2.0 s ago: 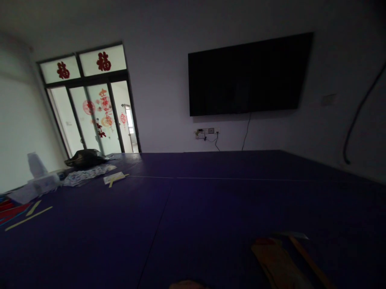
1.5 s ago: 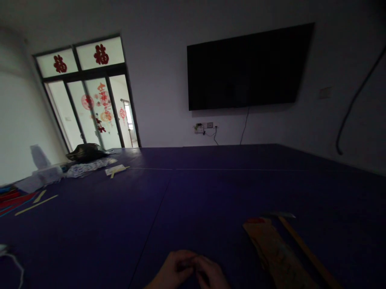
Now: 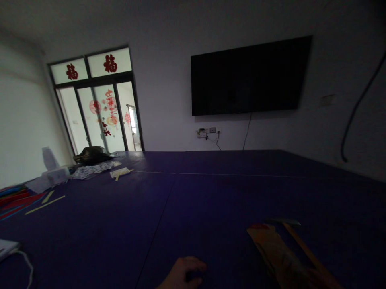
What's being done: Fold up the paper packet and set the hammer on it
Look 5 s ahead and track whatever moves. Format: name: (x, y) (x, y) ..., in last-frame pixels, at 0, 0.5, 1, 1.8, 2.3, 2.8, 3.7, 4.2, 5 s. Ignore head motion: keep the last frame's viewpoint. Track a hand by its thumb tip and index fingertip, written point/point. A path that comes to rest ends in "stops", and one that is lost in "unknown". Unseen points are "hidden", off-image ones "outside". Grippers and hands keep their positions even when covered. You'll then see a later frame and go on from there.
brown paper packet with red stripes: (278, 258) (278, 258) (249, 251) (220, 254) (215, 256) (212, 260) stops
left hand: (202, 287)/(207, 272) (204, 288)/(209, 274) (200, 287)/(208, 273) (196, 270)/(193, 242) (212, 276)/(210, 256) (210, 265)/(208, 259) (210, 260)/(209, 261) (209, 257)/(208, 259) (208, 256)/(209, 260)

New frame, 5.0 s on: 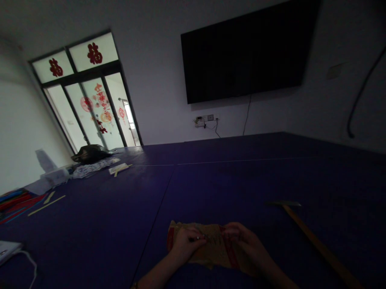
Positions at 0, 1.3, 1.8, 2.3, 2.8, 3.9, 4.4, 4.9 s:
left hand: (206, 242)/(207, 246) (211, 243)/(207, 250) (209, 237)/(209, 245) (202, 219)/(206, 226) (208, 230)/(210, 241) (216, 245)/(219, 245) stops
right hand: (230, 235)/(225, 231) (231, 229)/(224, 231) (227, 236)/(220, 236) (226, 239)/(220, 239) (227, 237)/(220, 237) (227, 237)/(222, 243) (227, 240)/(220, 242) (222, 241)/(216, 242)

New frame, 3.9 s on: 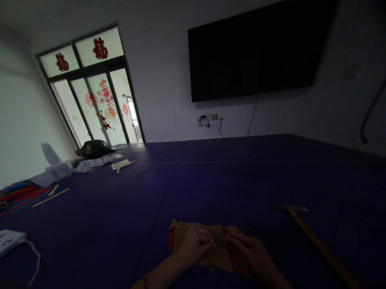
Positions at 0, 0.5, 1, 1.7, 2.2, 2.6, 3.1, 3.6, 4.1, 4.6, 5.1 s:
bunch of small metal nails: (220, 240) (220, 241) (219, 240) (220, 239) (221, 240) (222, 240) (220, 238) (223, 236) (224, 228) (207, 223) (209, 237)
left hand: (217, 246)/(220, 246) (218, 244)/(220, 246) (219, 245)/(220, 247) (219, 245)/(220, 249) (220, 244)/(222, 248) (220, 243)/(221, 247) (213, 231)/(215, 241) (217, 239)/(218, 248) (215, 230)/(216, 238) (200, 217)/(204, 218) (207, 229)/(211, 228)
right hand: (230, 239)/(224, 244) (229, 242)/(222, 244) (224, 243)/(217, 243) (226, 239)/(222, 237) (225, 241)/(221, 239) (226, 241)/(221, 239) (225, 242)/(221, 240) (227, 241)/(223, 236) (222, 224)/(222, 223) (203, 216)/(203, 216) (208, 228)/(209, 226)

